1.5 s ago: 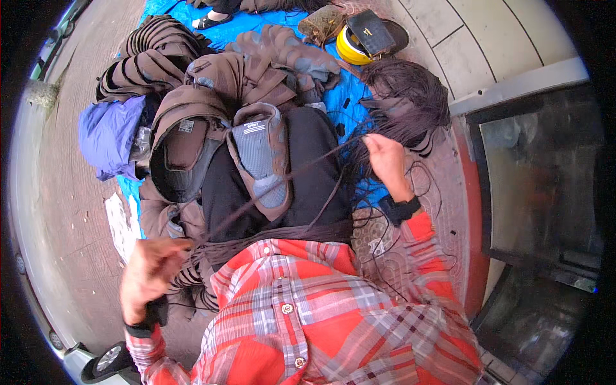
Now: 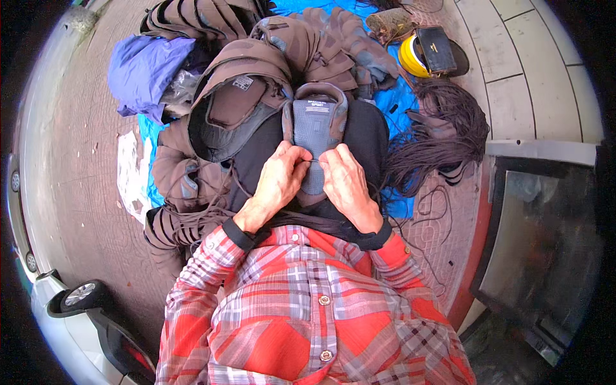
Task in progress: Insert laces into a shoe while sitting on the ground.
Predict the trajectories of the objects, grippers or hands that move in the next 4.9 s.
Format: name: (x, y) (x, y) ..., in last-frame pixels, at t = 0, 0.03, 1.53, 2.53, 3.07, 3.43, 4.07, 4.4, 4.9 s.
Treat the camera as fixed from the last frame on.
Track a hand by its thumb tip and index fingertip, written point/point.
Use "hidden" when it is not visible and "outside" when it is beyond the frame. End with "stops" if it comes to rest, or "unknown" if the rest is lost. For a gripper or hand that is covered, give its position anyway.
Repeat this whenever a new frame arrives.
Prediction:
dark brown shoelace: (314, 161) (314, 161) (310, 159) (291, 160) (298, 160) (310, 156) (312, 166) (324, 171) (332, 176)
left hand: (305, 164)/(306, 158) (305, 165)/(305, 158) (304, 164)/(305, 156) (96, 171)/(95, 170) (102, 147)/(101, 152) (105, 148)/(116, 142) (257, 158)/(252, 139) (80, 191)/(84, 181) (66, 176)/(71, 162)
right hand: (328, 169)/(326, 161) (328, 169)/(326, 161) (324, 167)/(317, 152) (327, 181)/(318, 167) (236, 269)/(227, 266) (354, 115)/(367, 95) (453, 135)/(446, 119) (508, 201)/(507, 196) (522, 204)/(515, 196)

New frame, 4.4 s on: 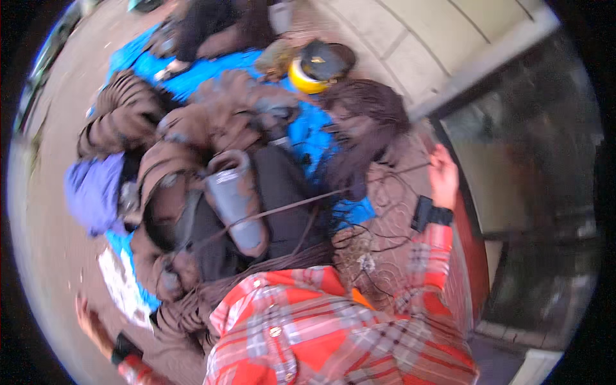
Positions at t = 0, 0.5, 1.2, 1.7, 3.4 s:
dark brown shoelace: (248, 218) (248, 220) (253, 212) (254, 216) (206, 256)
left hand: (84, 306)/(84, 297) (68, 294)/(68, 282) (242, 186)/(246, 181) (247, 202)/(246, 195) unknown
right hand: (444, 150)/(441, 146) (455, 143)/(446, 141) (248, 177)/(244, 171) (241, 191)/(241, 187) unknown

